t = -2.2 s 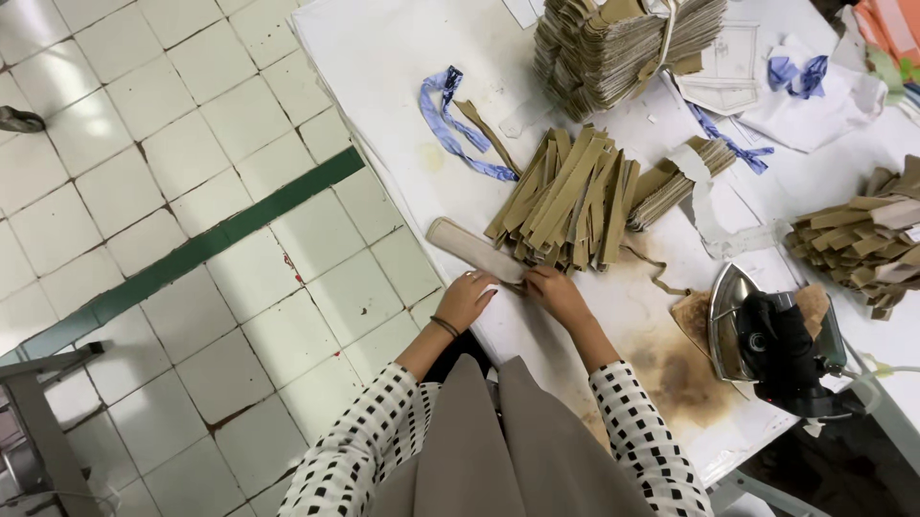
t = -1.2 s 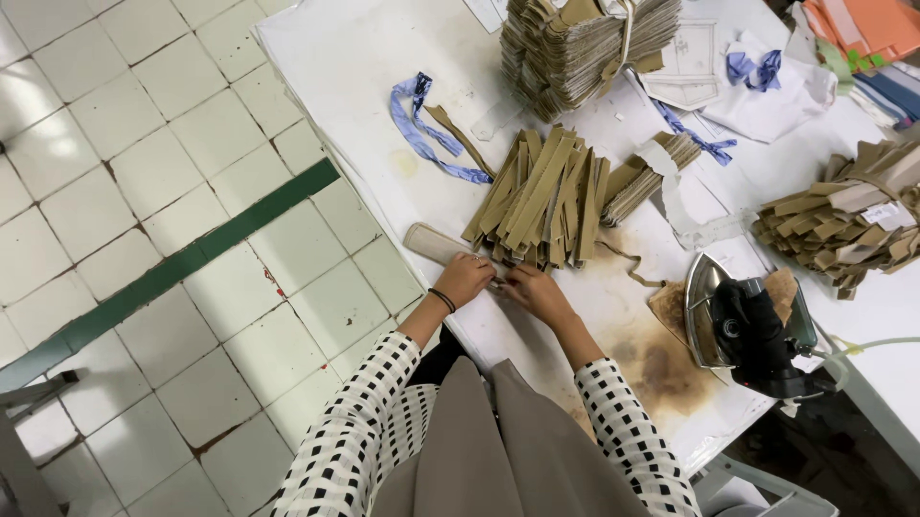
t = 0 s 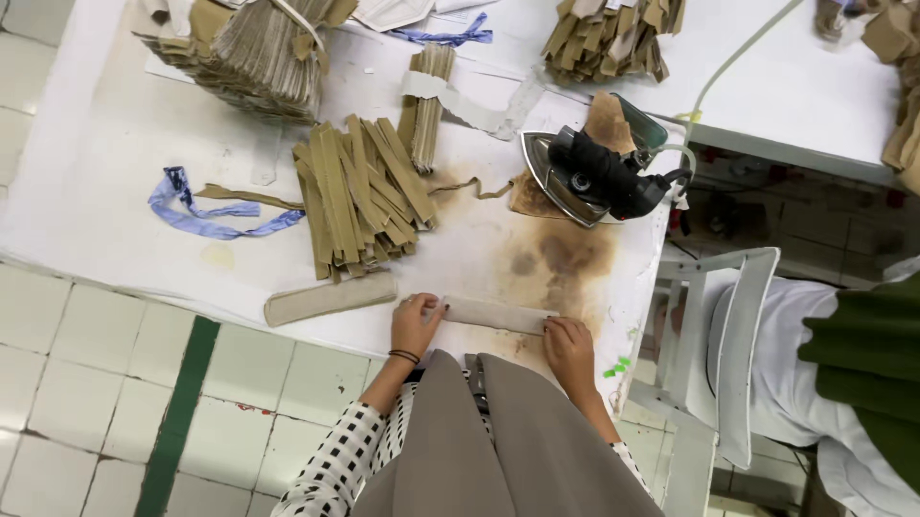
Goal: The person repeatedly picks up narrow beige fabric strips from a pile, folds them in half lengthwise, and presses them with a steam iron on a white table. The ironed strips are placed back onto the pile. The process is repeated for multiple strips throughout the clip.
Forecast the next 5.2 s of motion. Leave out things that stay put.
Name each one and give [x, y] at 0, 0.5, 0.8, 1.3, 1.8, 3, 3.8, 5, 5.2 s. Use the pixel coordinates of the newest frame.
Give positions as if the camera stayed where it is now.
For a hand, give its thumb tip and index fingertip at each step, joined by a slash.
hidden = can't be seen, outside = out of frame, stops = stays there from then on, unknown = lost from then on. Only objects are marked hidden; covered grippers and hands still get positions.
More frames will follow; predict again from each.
left hand: [443, 310]/[436, 303] [446, 308]/[443, 306] [445, 309]/[444, 307] [443, 307]/[441, 301] [444, 307]/[442, 300] [443, 306]/[441, 300] [465, 322]/[469, 316] [446, 300]/[443, 302] [444, 300]/[438, 302]
right hand: [548, 331]/[544, 326] [518, 318]/[513, 312] [495, 314]/[496, 305] [475, 347]/[470, 317] [548, 324]/[548, 311] [551, 340]/[548, 334] [502, 331]/[500, 325] [552, 321]/[552, 319] [552, 320]/[556, 322]

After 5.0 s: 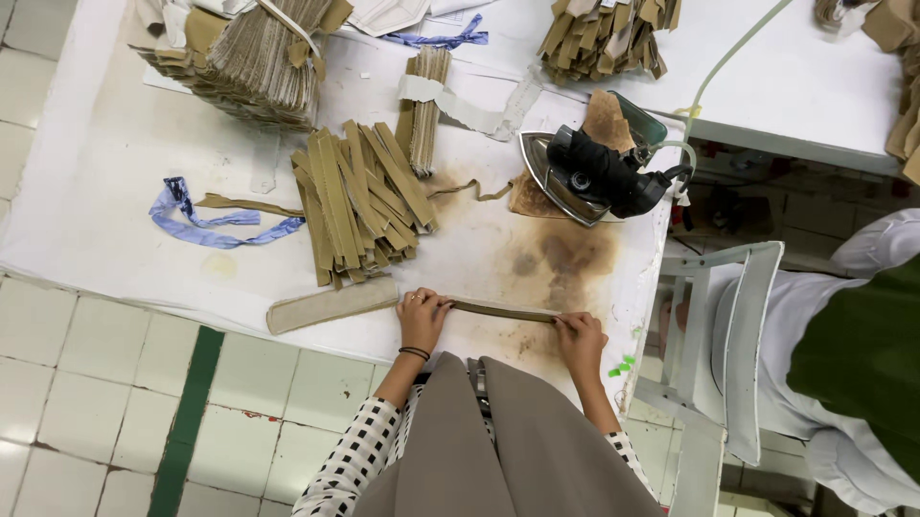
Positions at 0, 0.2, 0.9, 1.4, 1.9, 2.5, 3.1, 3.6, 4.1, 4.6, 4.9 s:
steam iron with black handle: [586, 174] [586, 174] [586, 174] [586, 174] [586, 174] [586, 174] [586, 168] [585, 298] [575, 341] [573, 340] [605, 279]
left hand: [449, 304]/[446, 306] [447, 304]/[441, 306] [445, 301]/[439, 305] [462, 307]/[462, 306] [482, 327]/[492, 306] [482, 326]/[499, 305] [480, 333]/[498, 304] [475, 329]/[498, 310] [471, 322]/[493, 308] [446, 321]/[455, 312] [448, 321]/[454, 312]
right hand: [556, 322]/[556, 321] [556, 321]/[560, 323] [557, 322]/[563, 328] [554, 322]/[548, 318] [530, 335]/[529, 312] [534, 323]/[541, 310] [554, 145]/[577, 139] [568, 303]/[583, 276] [549, 350]/[564, 330] [550, 351]/[570, 332] [587, 267]/[611, 261]

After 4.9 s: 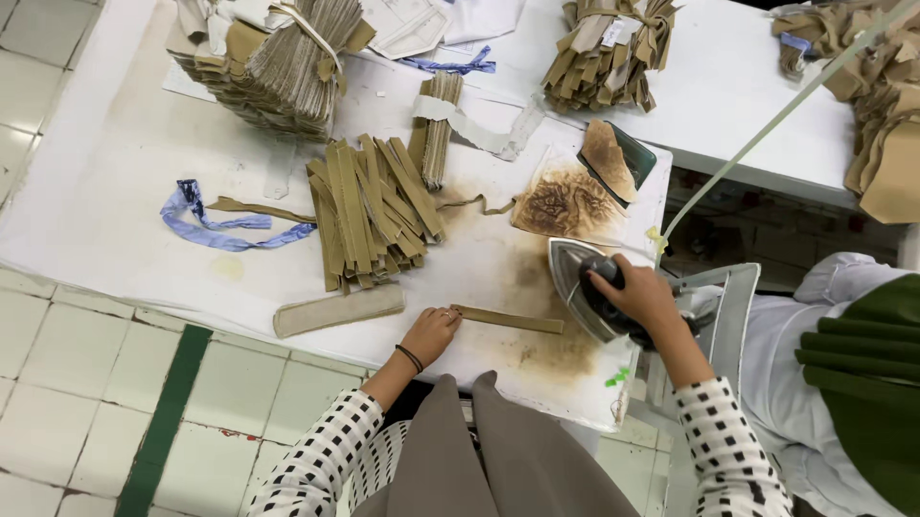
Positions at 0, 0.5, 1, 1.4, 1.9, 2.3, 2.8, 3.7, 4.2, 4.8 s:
steam iron with black handle: [604, 290] [586, 203] stops
left hand: [451, 329]/[457, 321] [458, 321]/[459, 317] [475, 322]/[478, 313] [463, 315]/[461, 314] [457, 311]/[448, 315] [455, 309]/[447, 314] [451, 309]/[446, 312] [474, 328]/[474, 312] [492, 339]/[510, 317] [494, 346]/[511, 322]
right hand: [591, 276]/[612, 271] [562, 189]/[579, 175] [523, 334]/[523, 320] [545, 331]/[544, 330] [553, 328]/[560, 333] [555, 330]/[561, 334] [553, 331]/[561, 335] [555, 326]/[552, 326] [544, 346]/[549, 325] [550, 317]/[555, 297]

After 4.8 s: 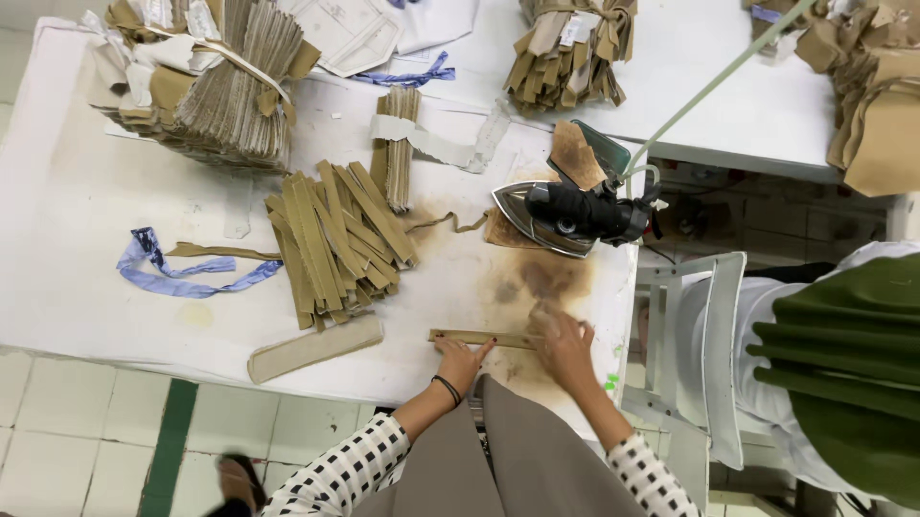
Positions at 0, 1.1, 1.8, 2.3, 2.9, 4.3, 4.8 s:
steam iron with black handle: [562, 215] [569, 352] [530, 358] [522, 359] [508, 370] [485, 353] [478, 359]
khaki fabric strip: [486, 339] [487, 338] [475, 340] [468, 339] [438, 340] hidden hidden
left hand: [478, 366]/[493, 340] [477, 359]/[495, 339] [435, 354]/[441, 344] [434, 334]/[430, 333] [427, 338]/[410, 323] [384, 345]/[370, 354] [361, 373]/[349, 388]
right hand: [528, 338]/[532, 317] [552, 331]/[577, 322] [507, 342]/[536, 332] [496, 347]/[524, 339] [481, 383]/[497, 360] [454, 362]/[471, 339] [451, 385]/[459, 357]

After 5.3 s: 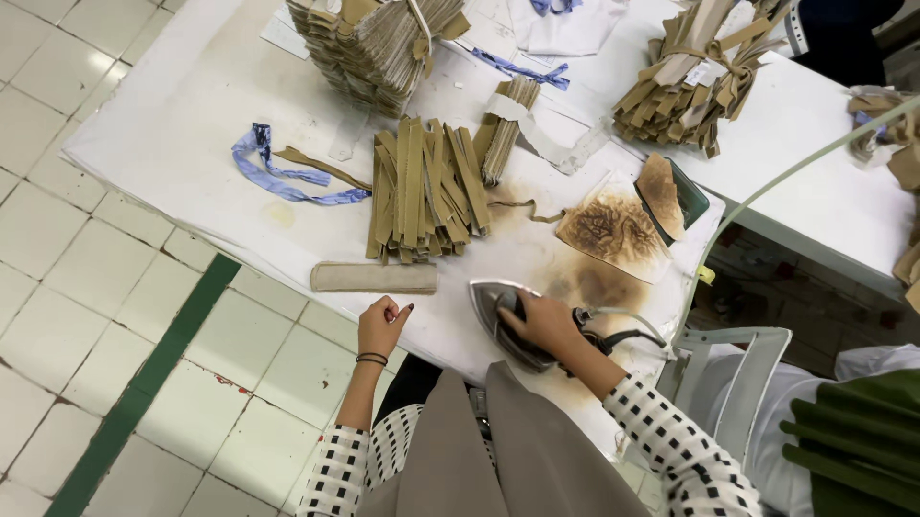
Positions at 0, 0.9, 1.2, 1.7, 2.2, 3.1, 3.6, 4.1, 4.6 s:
steam iron with black handle: [525, 323] [642, 272] [637, 231] stops
khaki fabric strip: hidden [526, 321] [526, 327] [506, 315] [503, 316] [538, 282] [537, 322] [540, 341] [508, 320]
grey-beige folding template strip: hidden hidden hidden hidden hidden [443, 258] [371, 267] stops
left hand: [410, 309]/[396, 320] [471, 304]/[473, 295] [476, 309]/[475, 304] [475, 307]/[476, 303] [471, 298]/[475, 297] [410, 260]/[408, 257] [429, 253]/[410, 233] [510, 329]/[513, 329] [500, 314]/[492, 291]
right hand: [499, 314]/[518, 299] [639, 235]/[667, 235] [621, 190]/[644, 192] [505, 296]/[501, 292] [488, 299]/[483, 294] [575, 305]/[574, 297] [589, 343]/[588, 339] [562, 350]/[598, 341] [524, 332]/[527, 332]

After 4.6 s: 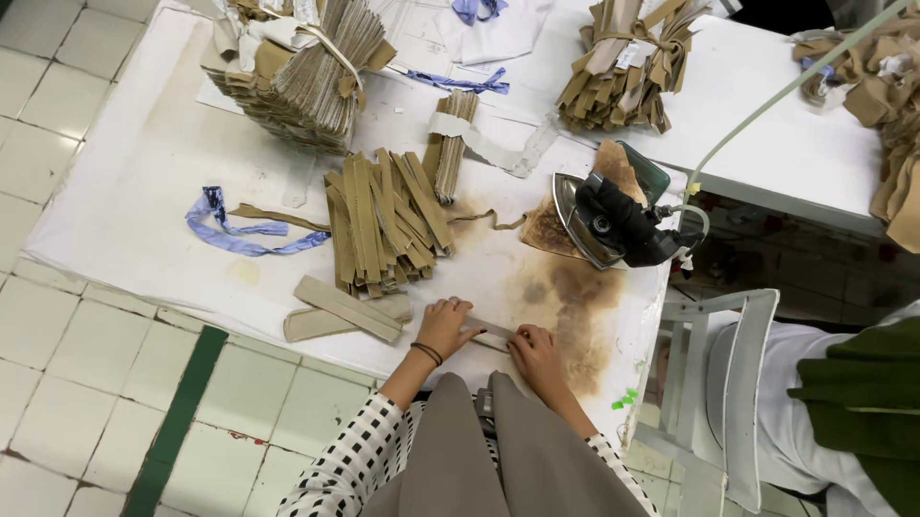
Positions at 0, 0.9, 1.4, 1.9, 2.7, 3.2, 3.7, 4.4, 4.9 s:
steam iron with black handle: [609, 220] [609, 220] [609, 220] [609, 220] [609, 220] [609, 220] [609, 220] [614, 224] [548, 342]
khaki fabric strip: [492, 333] [504, 327] [504, 327] [503, 324] [505, 326] [501, 323] [505, 330] [504, 337] [476, 323]
left hand: [481, 330]/[470, 307] [455, 315]/[449, 315] [450, 315]/[442, 317] [451, 310]/[443, 313] [462, 319]/[463, 314] [460, 336]/[471, 319] [452, 321]/[460, 319] [455, 318]/[455, 312] [455, 311]/[453, 305]
right hand: [509, 344]/[511, 343] [554, 347]/[556, 349] [553, 343]/[559, 348] [553, 343]/[558, 348] [551, 343]/[545, 338] [526, 356]/[529, 335] [550, 306]/[559, 300] [598, 201]/[618, 196] [530, 348]/[546, 325]

